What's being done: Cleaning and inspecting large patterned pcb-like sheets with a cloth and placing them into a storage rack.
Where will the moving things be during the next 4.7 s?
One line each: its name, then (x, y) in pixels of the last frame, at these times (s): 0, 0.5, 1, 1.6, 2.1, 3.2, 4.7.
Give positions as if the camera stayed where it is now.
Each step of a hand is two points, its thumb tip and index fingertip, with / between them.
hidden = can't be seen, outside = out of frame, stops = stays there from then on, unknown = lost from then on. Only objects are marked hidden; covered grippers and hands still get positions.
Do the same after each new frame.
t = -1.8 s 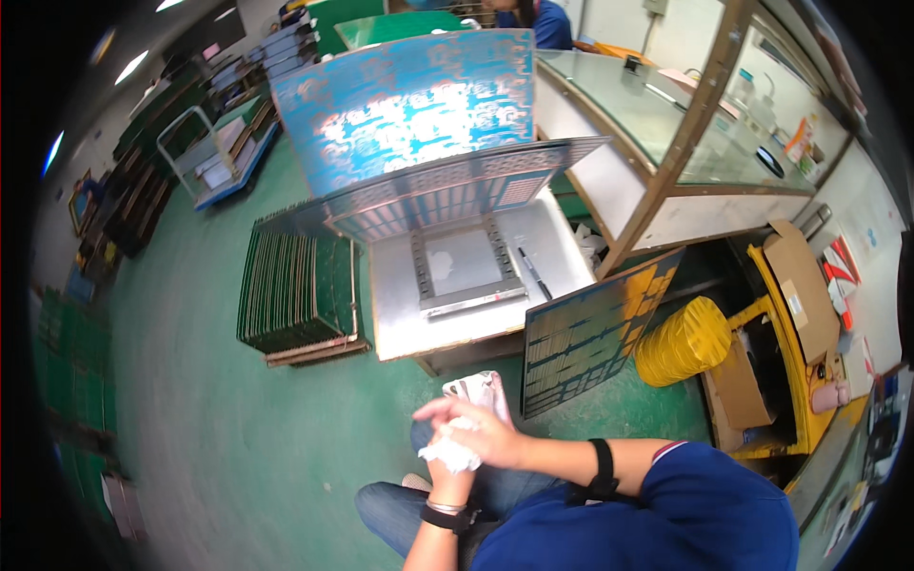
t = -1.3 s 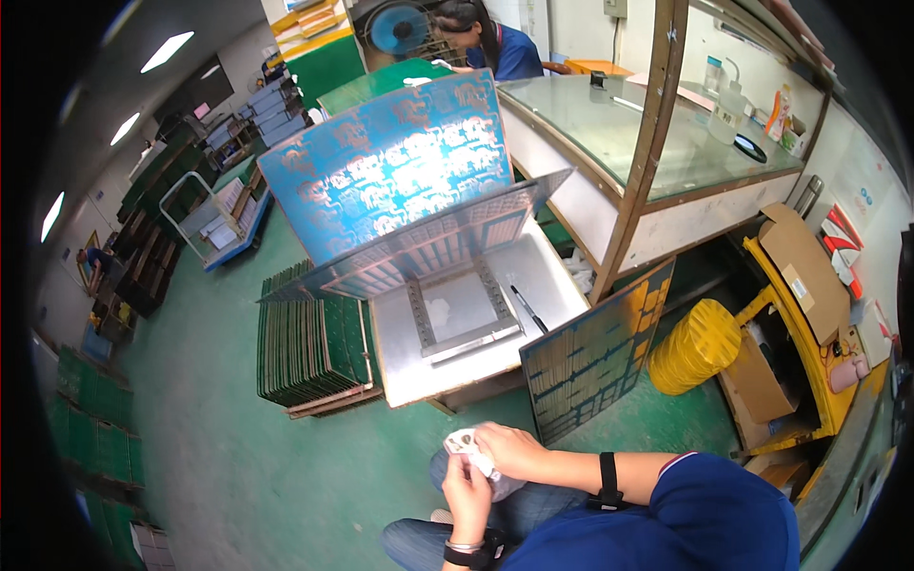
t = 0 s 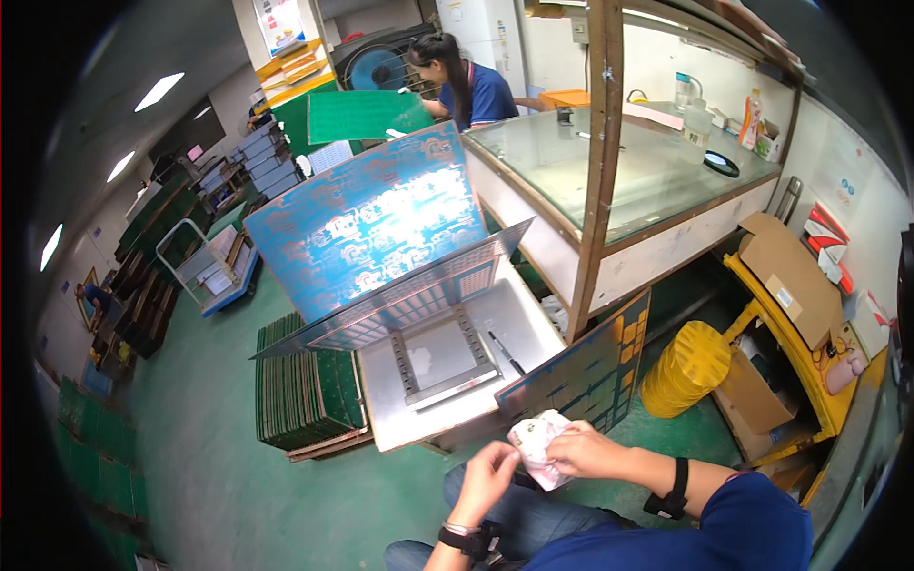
white and pink tissue pack: (541, 447) (681, 325) (641, 351) hidden hidden hidden hidden
dark blue copper-patterned panel: (588, 378) (593, 387) (620, 439) (596, 438) (584, 422) (570, 394) (422, 478)
left hand: (517, 456)/(514, 457) (539, 392)/(538, 374) (604, 479)/(618, 462) (603, 481)/(607, 475) (595, 462)/(600, 456) (528, 397)/(519, 366) (376, 558)/(376, 551)
right hand: (557, 467)/(551, 461) (698, 343)/(698, 332) (650, 348)/(644, 347) (590, 322)/(584, 313) (603, 344)/(596, 337) (626, 354)/(612, 345) (402, 426)/(400, 414)

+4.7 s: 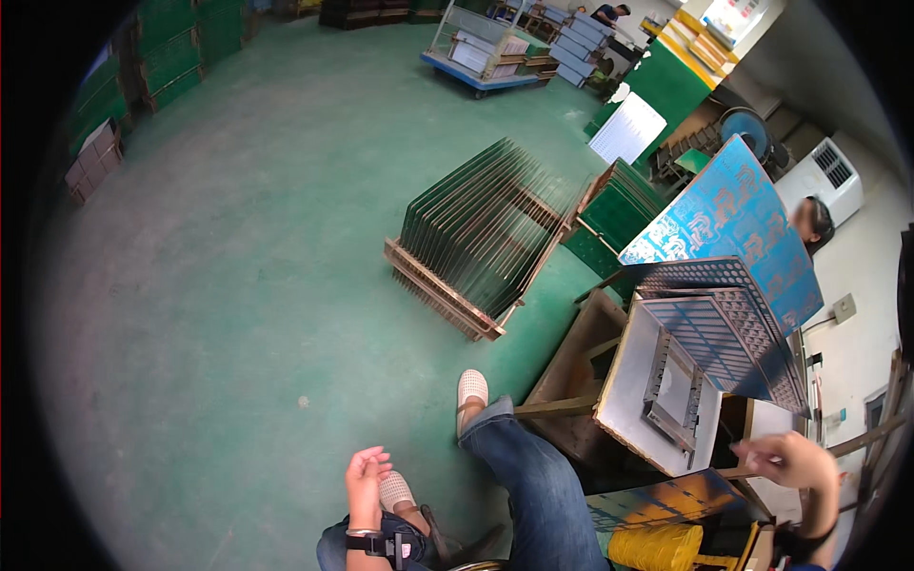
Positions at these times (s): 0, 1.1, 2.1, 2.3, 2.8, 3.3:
metal rack of green circuit boards: (478, 240) (489, 248) (450, 326) (450, 329) (452, 335) (420, 353)
left hand: (375, 457)/(380, 449) (366, 457)/(372, 450) (282, 418)/(287, 412) (315, 406)/(320, 399) (331, 365)/(340, 375) (306, 428)/(313, 434)
right hand: (748, 469)/(739, 454) (477, 335)/(481, 316) (486, 448)/(473, 440) unknown

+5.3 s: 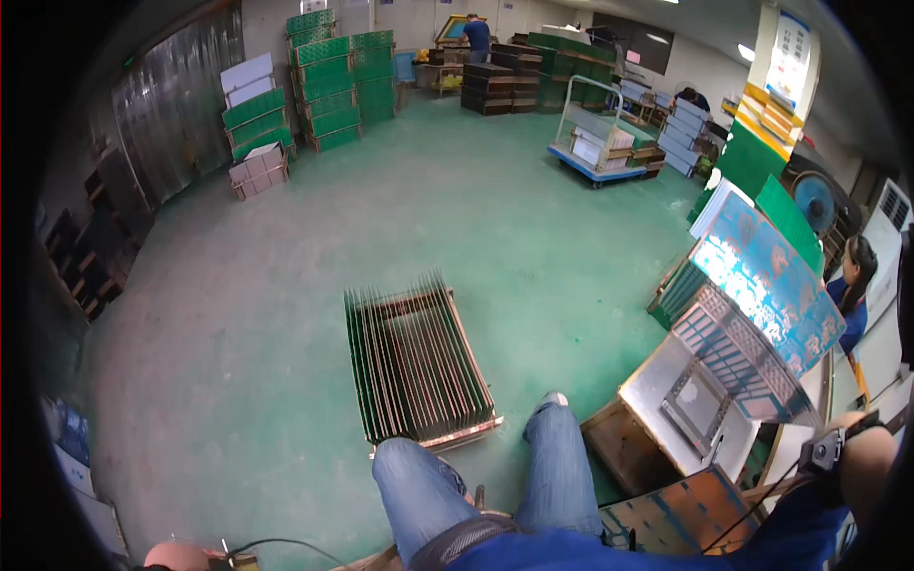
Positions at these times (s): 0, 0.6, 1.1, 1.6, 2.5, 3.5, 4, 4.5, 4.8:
green circuit board panel: hidden hidden hidden hidden hidden (487, 334) (493, 337) (551, 293) (573, 410)

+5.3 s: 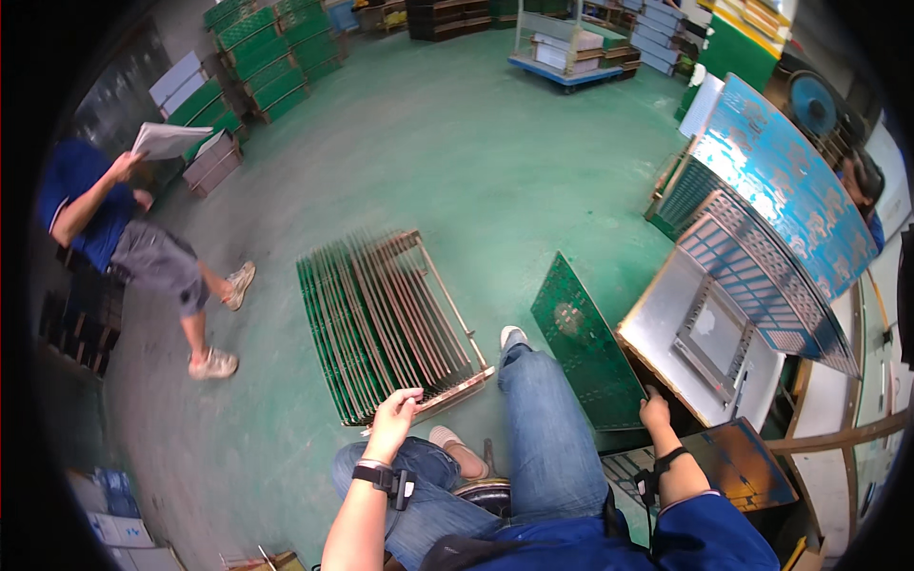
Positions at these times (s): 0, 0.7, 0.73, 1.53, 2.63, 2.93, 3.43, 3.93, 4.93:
green circuit board panel: hidden (423, 300) (423, 300) (409, 271) (398, 356) (375, 315) (386, 356) (391, 365) (386, 429)
left hand: (412, 399)/(420, 391) (462, 331)/(448, 323) (464, 332)/(448, 322) (434, 331)/(432, 335) (250, 486)/(273, 458) (332, 473)/(327, 439) (276, 478)/(282, 458) (273, 481)/(278, 468) (259, 490)/(263, 467)
right hand: (640, 402)/(646, 389) (541, 382)/(539, 362) (541, 382)/(539, 362) (546, 379)/(542, 364) (582, 378)/(565, 346) (525, 441)/(508, 406) (677, 361)/(660, 337) (653, 381)/(638, 365) (621, 319)/(595, 300)

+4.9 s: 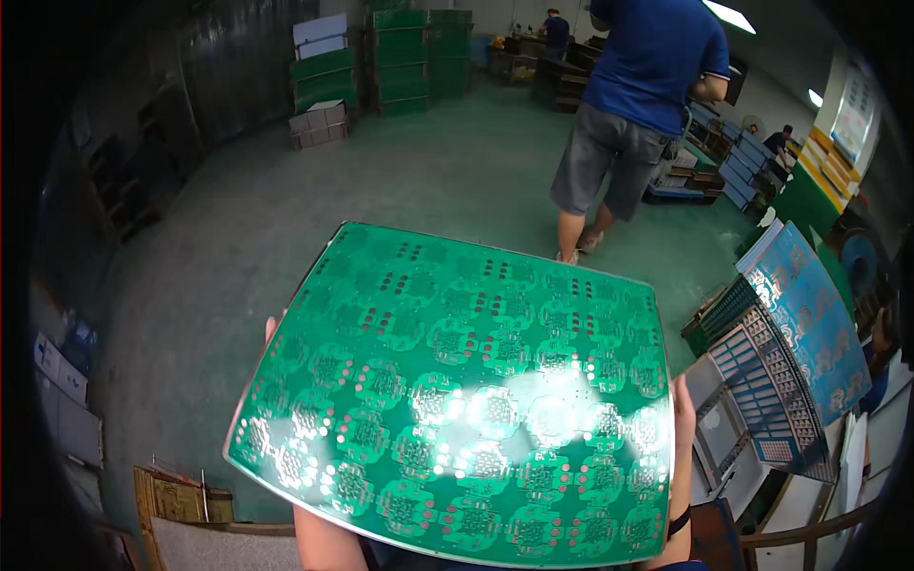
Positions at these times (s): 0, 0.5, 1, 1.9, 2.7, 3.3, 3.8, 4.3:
green circuit board panel: (464, 393) (524, 297) (526, 325) (533, 331) (518, 337) (489, 267) (479, 312) (499, 293)
left hand: (287, 401)/(306, 382) (435, 436)/(434, 400) (379, 422)/(390, 403) (354, 413)/(366, 401) (334, 403)/(348, 398) (436, 438)/(430, 398) (310, 399)/(323, 383) (279, 353)/(322, 336)
right hand: (672, 372)/(655, 355) (631, 393)/(623, 363) (707, 388)/(684, 367) (695, 388)/(670, 366) (654, 402)/(634, 377) (616, 407)/(602, 366) (721, 388)/(699, 366) (679, 406)/(661, 388)

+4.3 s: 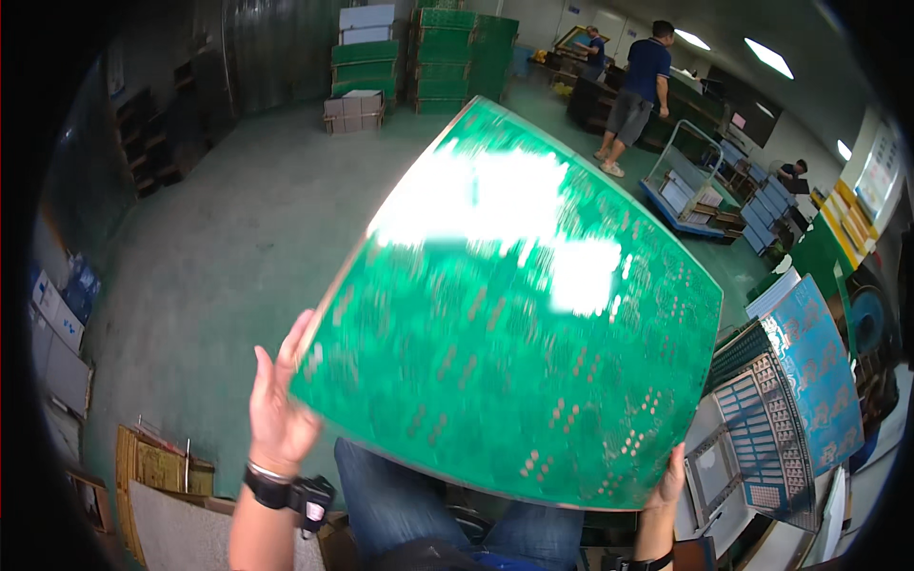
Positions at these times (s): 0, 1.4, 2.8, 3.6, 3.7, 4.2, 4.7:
green circuit board panel: (521, 314) (553, 308) (533, 349) (548, 370) (550, 369) (556, 369) (514, 301)
left hand: (290, 349)/(338, 337) (363, 430)/(385, 409) (342, 407)/(362, 394) (352, 405)/(370, 397) (354, 405)/(372, 397) (359, 403)/(375, 398) (423, 422)/(423, 392)
right hand: (677, 442)/(661, 424) (693, 425)/(682, 402) (677, 420)/(660, 401) (660, 422)/(645, 407) (658, 422)/(642, 408) (652, 424)/(638, 410) (579, 436)/(567, 412)

